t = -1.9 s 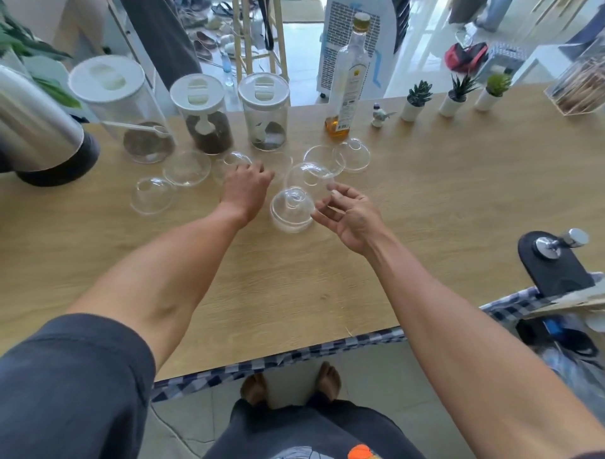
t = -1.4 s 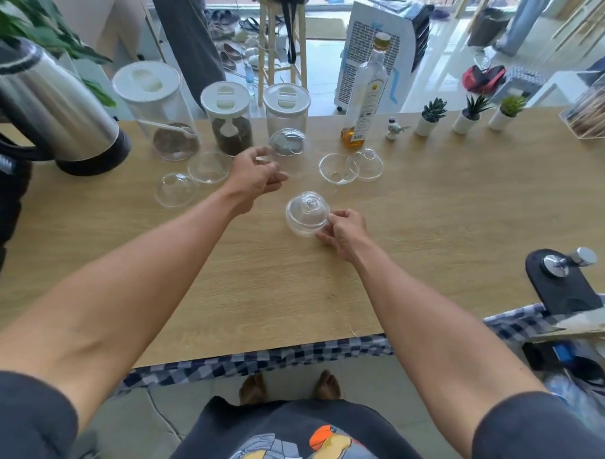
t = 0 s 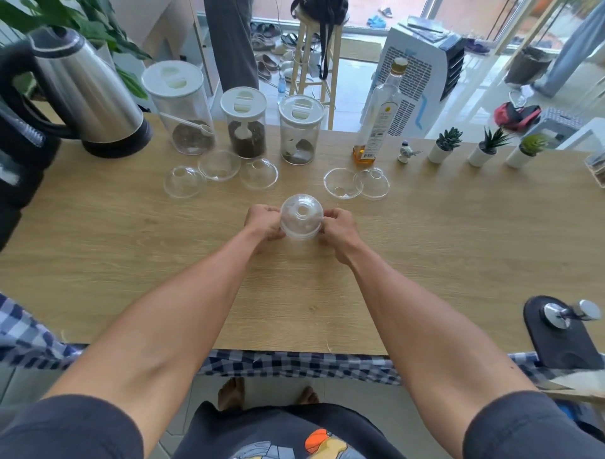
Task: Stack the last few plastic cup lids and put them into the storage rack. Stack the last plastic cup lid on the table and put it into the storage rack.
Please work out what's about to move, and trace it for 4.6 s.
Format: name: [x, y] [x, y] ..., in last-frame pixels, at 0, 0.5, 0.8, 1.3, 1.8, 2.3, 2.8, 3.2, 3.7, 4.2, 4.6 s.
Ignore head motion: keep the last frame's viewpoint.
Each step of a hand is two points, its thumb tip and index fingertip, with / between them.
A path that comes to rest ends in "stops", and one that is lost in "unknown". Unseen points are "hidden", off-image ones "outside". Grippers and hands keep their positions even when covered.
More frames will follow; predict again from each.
clear plastic dome lid stack: [302, 216] [251, 207] [170, 199] outside outside outside outside stops
clear plastic dome lid: [302, 215] [250, 207] [165, 199] outside outside outside outside hidden hidden hidden hidden
clear plastic dome lid: [302, 213] [250, 204] [166, 196] outside outside outside outside outside hidden hidden hidden
left hand: [280, 225]/[285, 219] [226, 215]/[238, 213] [140, 215]/[157, 210] outside outside outside outside outside outside [32, 194]/[35, 155] [167, 200]/[164, 170]
right hand: [317, 224]/[315, 220] [272, 212]/[266, 207] [198, 205]/[181, 201] outside outside outside outside outside outside [84, 201]/[129, 170] [212, 204]/[236, 171]

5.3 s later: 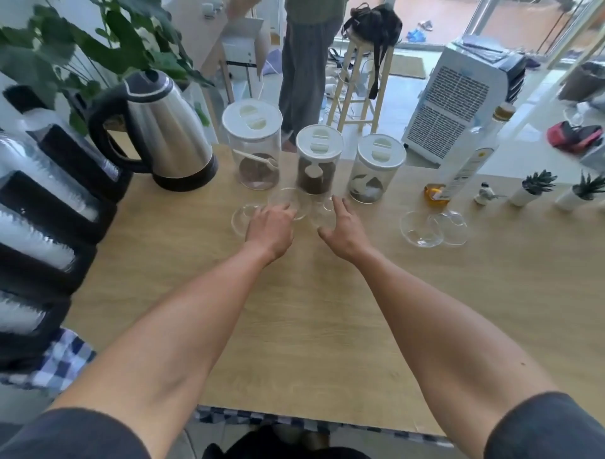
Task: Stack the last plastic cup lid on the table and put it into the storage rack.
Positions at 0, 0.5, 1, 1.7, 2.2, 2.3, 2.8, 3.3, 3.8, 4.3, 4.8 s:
clear plastic dome lid: [288, 203] [297, 200] [252, 211] [259, 226] [259, 226] [259, 226] [259, 226] [259, 226] [259, 226] [259, 226] hidden
clear plastic dome lid: [324, 212] [324, 213] [312, 216] [248, 215] [255, 223] [257, 224] [265, 226] [265, 226] [265, 226] [265, 226] hidden
clear plastic dome lid: [421, 229] [421, 229] [421, 229] [421, 229] [421, 229] [421, 229] [421, 229] [421, 229] [419, 227] [372, 201] [270, 209]
clear plastic dome lid: [451, 228] [451, 228] [451, 228] [451, 228] [451, 228] [451, 228] [451, 228] [451, 228] [448, 226] [417, 217] [333, 222]
left hand: [286, 227]/[294, 212] [287, 207]/[297, 197] [237, 231]/[244, 216] [214, 220]/[220, 215] [233, 220]/[239, 219] [238, 222]/[243, 220] [254, 206]/[259, 196] [389, 232]/[389, 213] [415, 251]/[424, 246] [363, 206]/[364, 192] [247, 217]/[259, 214]
right hand: [320, 230]/[334, 199] [317, 226]/[335, 195] [302, 227]/[325, 201] [238, 230]/[260, 197] [246, 240]/[267, 206] [249, 243]/[268, 208] [298, 229]/[319, 207] [433, 235]/[447, 219] [444, 240]/[451, 213] [410, 231]/[421, 204] [324, 238]/[339, 209]

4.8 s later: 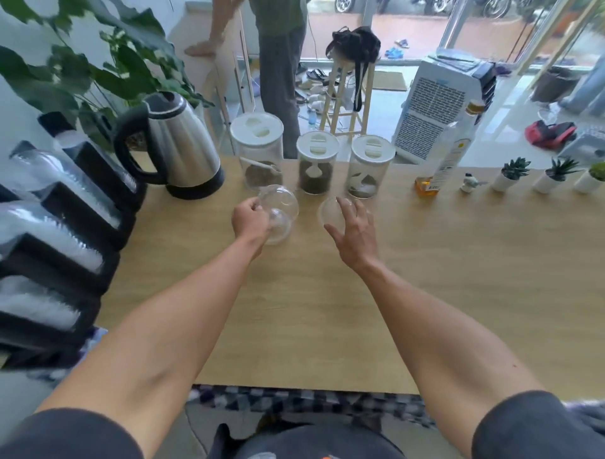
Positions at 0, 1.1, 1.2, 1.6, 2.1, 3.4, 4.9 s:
clear plastic dome lid: [272, 227] [272, 227] [272, 227] [272, 226] [271, 222] outside [17, 291]
clear plastic dome lid: hidden hidden hidden [272, 225] [271, 221] outside [20, 288]
clear plastic dome lid: hidden hidden hidden [270, 224] [268, 221] outside outside
clear plastic dome lid: [277, 205] [262, 222] [262, 222] [268, 222] [266, 220] outside outside
clear plastic dome lid: [335, 214] [266, 221] [265, 221] [271, 222] [270, 218] outside [2, 289]
left hand: [257, 213]/[269, 209] [238, 217]/[246, 220] [243, 215]/[249, 214] [252, 221]/[255, 218] [250, 223]/[252, 217] outside outside
right hand: [328, 227]/[339, 202] [256, 231]/[276, 205] [255, 232]/[276, 204] [290, 226]/[295, 217] [283, 229]/[279, 217] [15, 255]/outside [23, 297]/[34, 300]

